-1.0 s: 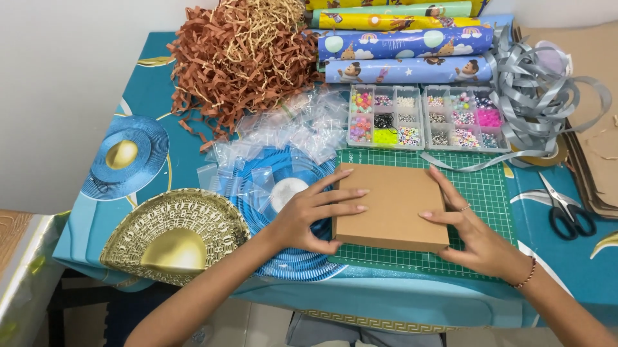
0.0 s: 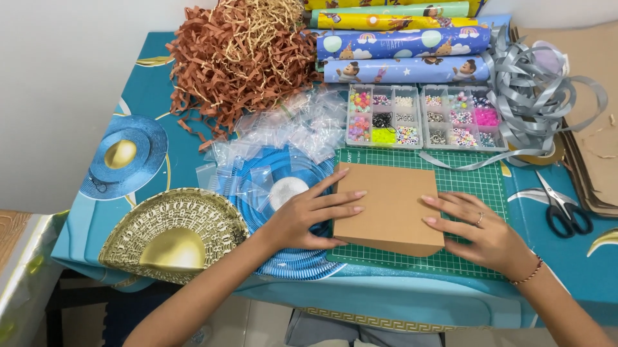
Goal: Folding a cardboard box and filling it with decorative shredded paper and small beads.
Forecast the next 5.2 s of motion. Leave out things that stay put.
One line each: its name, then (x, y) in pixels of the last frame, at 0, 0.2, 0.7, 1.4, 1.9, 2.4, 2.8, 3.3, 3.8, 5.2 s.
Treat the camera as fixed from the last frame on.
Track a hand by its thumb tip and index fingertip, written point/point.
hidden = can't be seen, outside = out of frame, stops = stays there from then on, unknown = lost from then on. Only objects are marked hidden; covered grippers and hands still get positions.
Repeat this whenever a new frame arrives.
left hand: (347, 242)/(359, 211) (347, 242)/(358, 210) (347, 243)/(357, 209) (347, 244)/(356, 211) (346, 245)/(355, 211) (404, 264)/(423, 230) (414, 263)/(425, 226) (409, 275)/(425, 228) (410, 251)/(424, 226) (377, 200)/(370, 156)
right hand: (439, 234)/(429, 219) (442, 235)/(434, 217) (444, 235)/(443, 230) (449, 264)/(428, 207) (430, 255)/(422, 233) (427, 275)/(447, 240) (408, 279)/(427, 254) (416, 267)/(422, 250) (421, 259)/(423, 244) (396, 203)/(413, 159)

